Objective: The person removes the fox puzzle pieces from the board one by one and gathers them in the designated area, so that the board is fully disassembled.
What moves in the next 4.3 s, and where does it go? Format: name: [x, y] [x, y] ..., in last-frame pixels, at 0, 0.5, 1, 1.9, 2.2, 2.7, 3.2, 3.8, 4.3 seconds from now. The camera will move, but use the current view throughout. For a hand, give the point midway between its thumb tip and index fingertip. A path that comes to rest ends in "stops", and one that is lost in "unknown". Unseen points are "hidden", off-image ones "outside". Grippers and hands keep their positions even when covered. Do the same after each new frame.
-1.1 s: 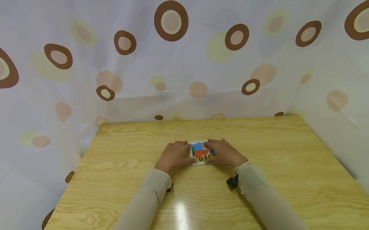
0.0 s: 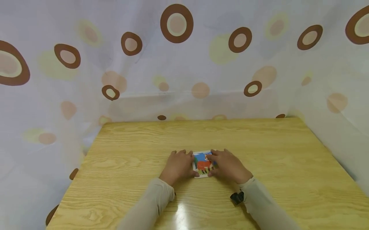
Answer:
white fox puzzle board: [206, 164] [208, 174] [209, 184] [208, 187] stops
left hand: [201, 164] [201, 175] [202, 185] stops
right hand: [210, 164] [212, 174] [214, 184] [204, 176] [204, 177] [202, 178] [203, 177] stops

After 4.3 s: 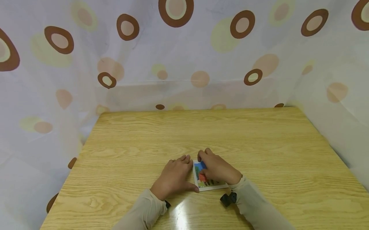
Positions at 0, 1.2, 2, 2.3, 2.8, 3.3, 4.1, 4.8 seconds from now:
blue and green corner puzzle piece: hidden [198, 165] [214, 154] [226, 151] [228, 151] stops
left hand: [200, 172] [200, 172] [200, 172] [200, 172] [200, 172] [200, 173] [192, 174] [200, 173]
right hand: [204, 164] [200, 162] [216, 150] [227, 145] [230, 147] [231, 148] [231, 145] [203, 160]

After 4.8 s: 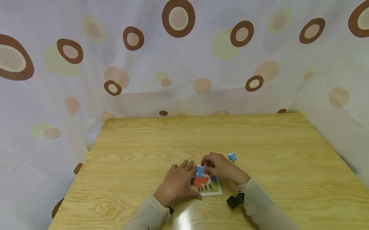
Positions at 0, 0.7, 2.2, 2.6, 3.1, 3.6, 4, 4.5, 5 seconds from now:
white fox puzzle board: [205, 180] [205, 180] [204, 181] [204, 181] [205, 181] [205, 180] [205, 180] [193, 179] [193, 179]
blue sky puzzle piece with fox ear: [201, 171] [200, 171] [200, 171] [201, 171] [201, 169] [209, 163] [227, 153] [241, 151] [243, 152]
left hand: [204, 178] [203, 178] [203, 177] [202, 175] [201, 173] [202, 176] [201, 177] [192, 176] [199, 178]
right hand: [206, 165] [206, 168] [206, 167] [206, 168] [205, 167] [213, 160] [230, 150] [245, 147] [246, 148]

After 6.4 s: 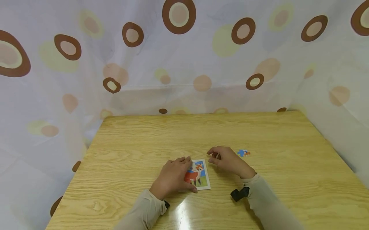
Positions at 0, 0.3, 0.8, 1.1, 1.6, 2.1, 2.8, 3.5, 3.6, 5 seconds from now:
fox face corner puzzle piece: [199, 166] [199, 166] [200, 167] [199, 167] [201, 166] [199, 165] [216, 154] [249, 149] [252, 150] [257, 151]
right hand: [211, 155] [207, 161] [205, 164] [205, 164] [205, 162] [203, 161] [219, 151] [250, 144] [254, 145] [258, 142]

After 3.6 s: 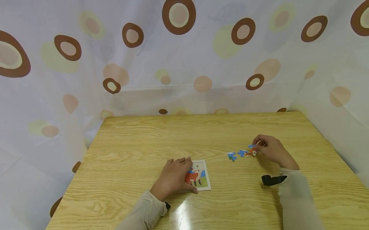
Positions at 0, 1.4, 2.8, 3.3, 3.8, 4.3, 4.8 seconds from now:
white fox puzzle board: [194, 176] [198, 177] [206, 176] stops
dark green and orange puzzle piece: hidden [189, 177] [196, 176] [196, 177] [197, 175] [206, 169] [228, 161]
right hand: [254, 145] [258, 143] [199, 171] [201, 172] [203, 170] [210, 164] [231, 157]

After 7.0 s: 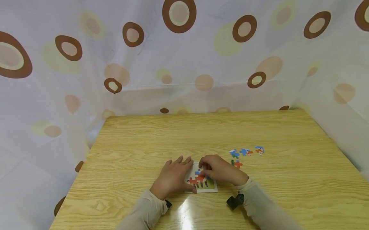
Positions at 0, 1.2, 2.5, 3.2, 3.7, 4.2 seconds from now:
orange and blue fox body puzzle piece: [199, 176] [198, 176] [209, 172] [233, 160] [246, 157] [249, 161]
right hand: [203, 169] [202, 169] [213, 163] [235, 152] [248, 149] [249, 154]

